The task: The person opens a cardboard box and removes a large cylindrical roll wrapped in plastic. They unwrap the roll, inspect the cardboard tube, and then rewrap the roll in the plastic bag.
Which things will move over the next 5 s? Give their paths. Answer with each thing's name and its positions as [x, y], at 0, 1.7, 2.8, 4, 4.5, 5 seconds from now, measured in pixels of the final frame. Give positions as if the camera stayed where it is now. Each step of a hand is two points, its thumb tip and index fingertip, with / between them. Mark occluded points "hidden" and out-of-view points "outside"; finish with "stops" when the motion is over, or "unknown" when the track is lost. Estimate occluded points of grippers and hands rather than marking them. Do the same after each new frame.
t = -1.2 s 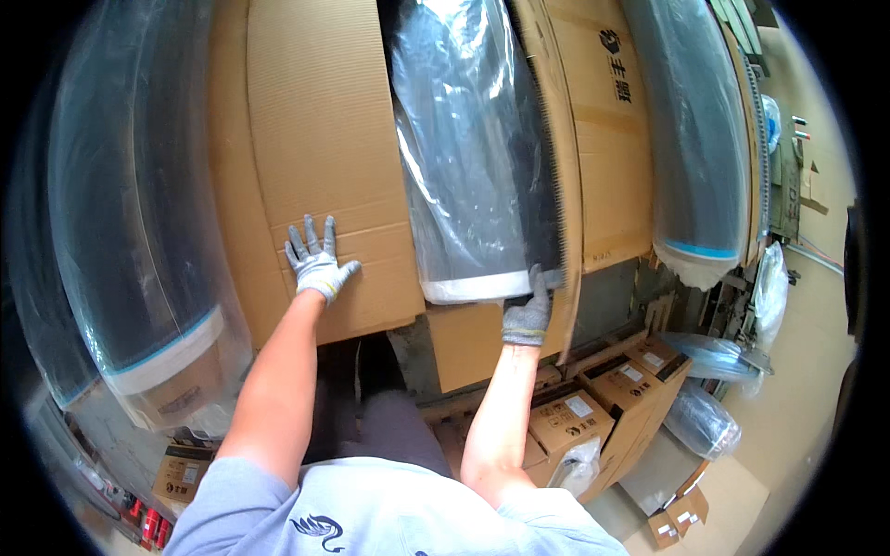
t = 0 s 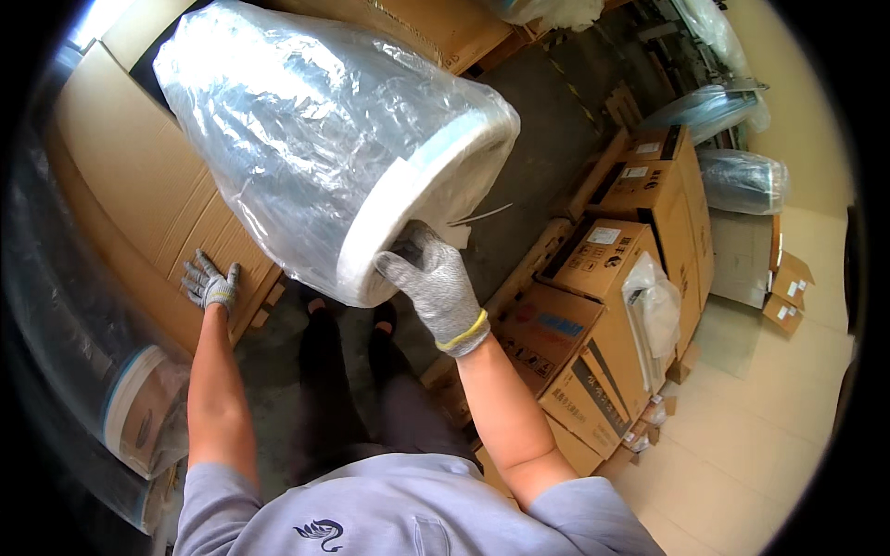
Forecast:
large roll on cardboard tube: [334, 153] [281, 122] [258, 111] [485, 193] [635, 259] [690, 328]
clear plastic bag: [334, 153] [264, 121] [224, 102] [484, 180] [672, 253] [715, 339]
long cardboard box with flaps: [188, 195] [229, 115] [228, 100] stops
left hand: [238, 268]/[200, 252] [239, 261]/[197, 239] [237, 257]/[195, 238] [377, 70]/[359, 46] [741, 247]/[737, 238] [758, 322]/[769, 254]
right hand: [382, 253]/[386, 229] [502, 124]/[533, 118] [244, 45]/[245, 31] [528, 354]/[534, 342] [560, 311]/[564, 305] [668, 451]/[681, 445]

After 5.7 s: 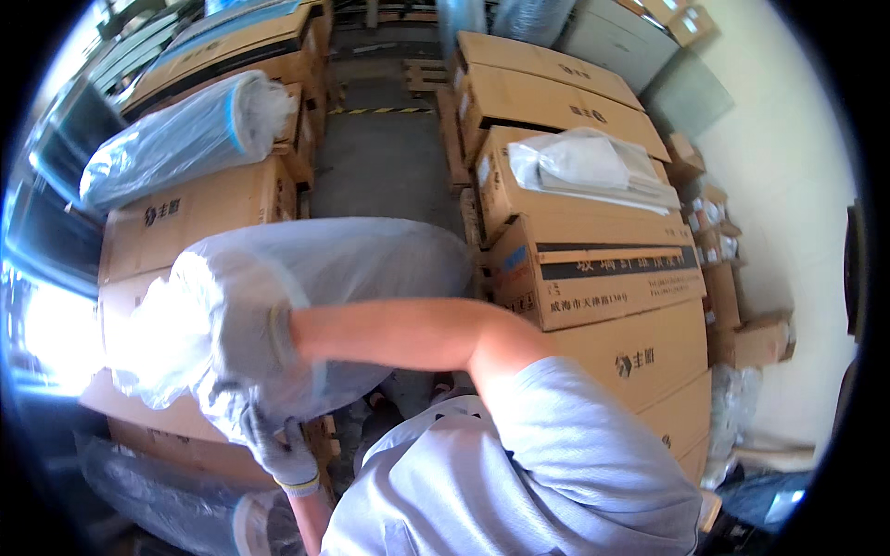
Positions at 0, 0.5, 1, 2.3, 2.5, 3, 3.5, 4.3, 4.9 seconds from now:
large roll on cardboard tube: [313, 285] [397, 174] [460, 130] [456, 114] stops
clear plastic bag: [285, 285] [405, 154] [498, 92] [478, 54] [478, 56] [476, 57] [470, 43] [472, 57] [466, 87]
thin white tie string: hidden hidden hidden [479, 60] [495, 45] [472, 45] [480, 35] [488, 45] [637, 116]
left hand: [281, 420]/[256, 403] [393, 278]/[383, 233] [496, 129]/[483, 106] [469, 58]/[432, 3] [480, 65]/[465, 52] [487, 74]/[464, 71] [425, 33]/[430, 52] [416, 35]/[422, 49] [364, 36]/[370, 34]
right hand: [226, 368]/[233, 346] [480, 168]/[470, 143] [539, 128]/[535, 112] [484, 74]/[462, 62] [515, 48]/[501, 43] [495, 28]/[496, 30] [498, 24]/[503, 22] [499, 36]/[498, 40] [639, 119]/[633, 119]

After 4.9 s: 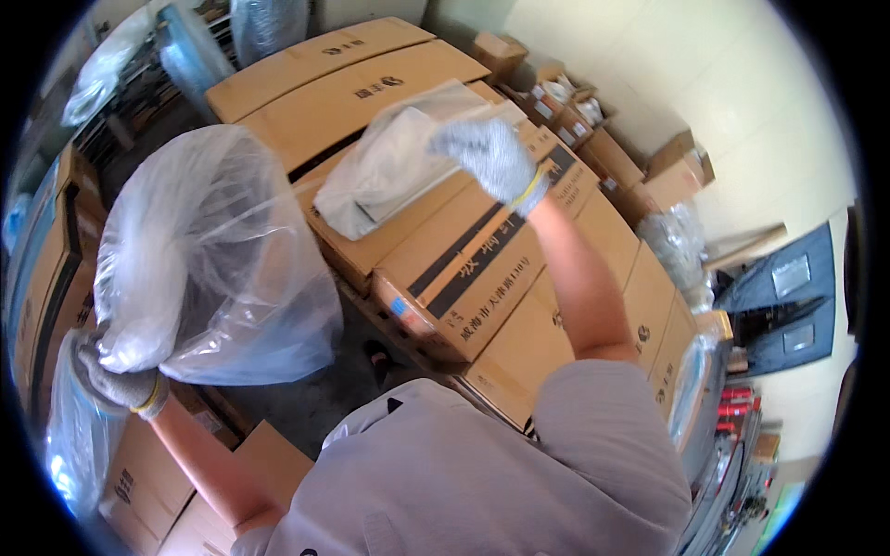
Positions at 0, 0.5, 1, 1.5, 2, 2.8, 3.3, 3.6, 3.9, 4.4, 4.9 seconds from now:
clear plastic bag: [209, 261] [213, 259] [140, 256] [176, 358] [203, 320] [181, 347] [193, 295] [178, 309] [220, 328] [205, 348] [232, 294]
thin white tie string: [428, 150] [516, 269] hidden hidden hidden hidden hidden hidden hidden hidden hidden
left hand: [89, 345]/[90, 326] [117, 352]/[84, 325] unknown
right hand: [435, 155]/[425, 156] [526, 257]/[527, 264] [409, 199]/[412, 160] [145, 283]/[107, 272] [381, 446]/[337, 445] [151, 165]/[136, 155] [336, 270]/[301, 231] [382, 420]/[353, 394] [367, 320]/[317, 235] [282, 374]/[265, 366] [370, 329]/[335, 286]

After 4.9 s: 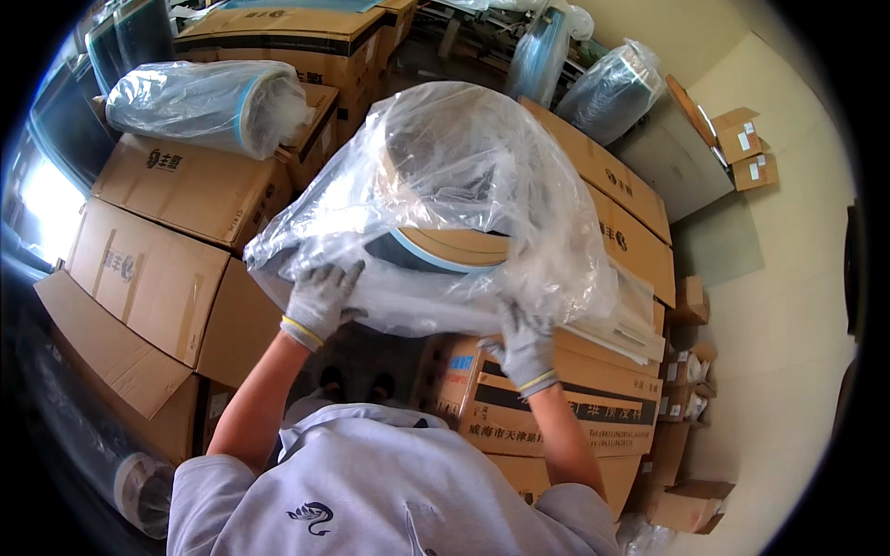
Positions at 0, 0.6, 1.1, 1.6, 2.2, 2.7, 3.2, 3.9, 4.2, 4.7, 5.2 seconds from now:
large roll on cardboard tube: [448, 215] [448, 215] [448, 215] [448, 215] [448, 215] [434, 206] [468, 174] [455, 180] stops
clear plastic bag: [438, 215] [436, 170] [426, 158] [376, 271] [375, 278] [357, 271] [407, 226] [428, 262] stops
left hand: [357, 316]/[357, 260] [347, 196]/[358, 161] [333, 205]/[340, 183] [369, 145]/[372, 141] [349, 237]/[349, 228] [361, 303]/[357, 282] [345, 258]/[348, 247] [435, 339]/[444, 302] [445, 341]/[445, 332] [282, 215]/[279, 214] [417, 93]/[418, 76]
right hand: [480, 342]/[501, 297] [559, 179]/[561, 171] [543, 159]/[544, 139] [523, 147]/[524, 127] [555, 217]/[567, 198] [506, 238]/[502, 244] [472, 181]/[480, 178] [474, 285]/[458, 270] [449, 283]/[441, 277] [390, 343]/[382, 317] [454, 235]/[472, 243]

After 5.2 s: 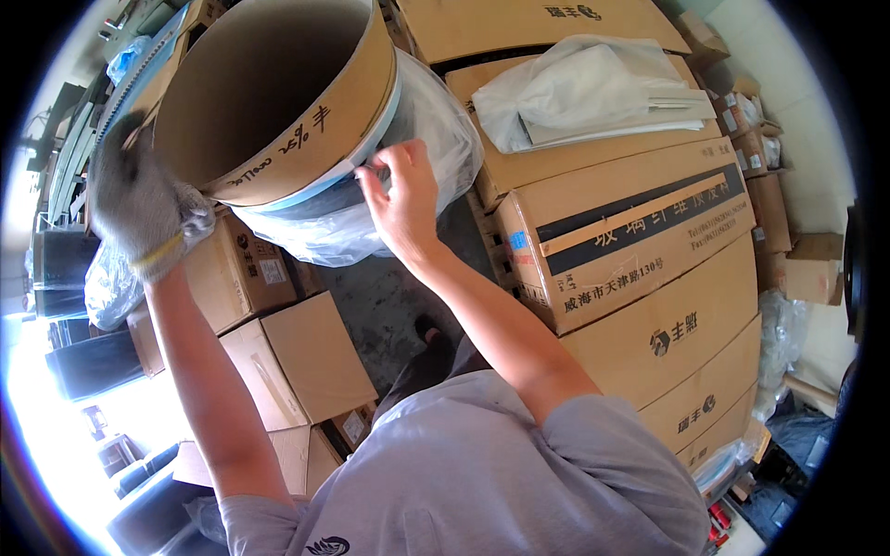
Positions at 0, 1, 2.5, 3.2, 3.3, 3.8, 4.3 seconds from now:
large roll on cardboard tube: [299, 118] [303, 126] [301, 131] [305, 132] [305, 133] [310, 136] [315, 137]
left hand: [151, 136]/[141, 121] [209, 115]/[213, 103] [211, 111]/[214, 100] stops
right hand: [358, 172]/[383, 163] [349, 201]/[355, 191] [351, 185]/[359, 186] [358, 190]/[358, 178] [362, 192]/[361, 183] [354, 193]/[359, 186] [352, 190]/[360, 181]

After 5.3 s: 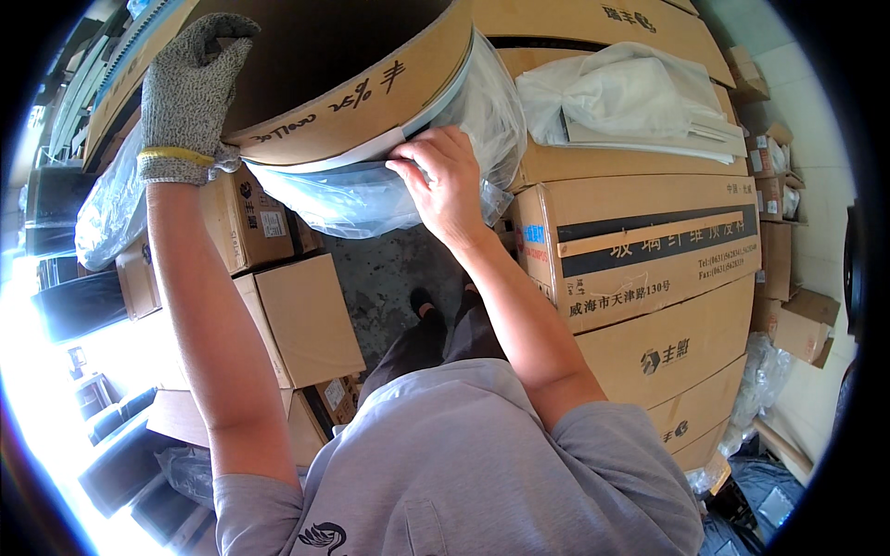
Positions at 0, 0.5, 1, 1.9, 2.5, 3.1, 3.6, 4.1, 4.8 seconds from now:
right hand: [393, 164]/[403, 159] [402, 159]/[404, 155] [396, 163]/[405, 162] [395, 156]/[406, 154] [394, 155]/[402, 152] [384, 165]/[396, 163] [396, 177]/[401, 180] [380, 180]/[394, 168] [390, 172]/[393, 162]

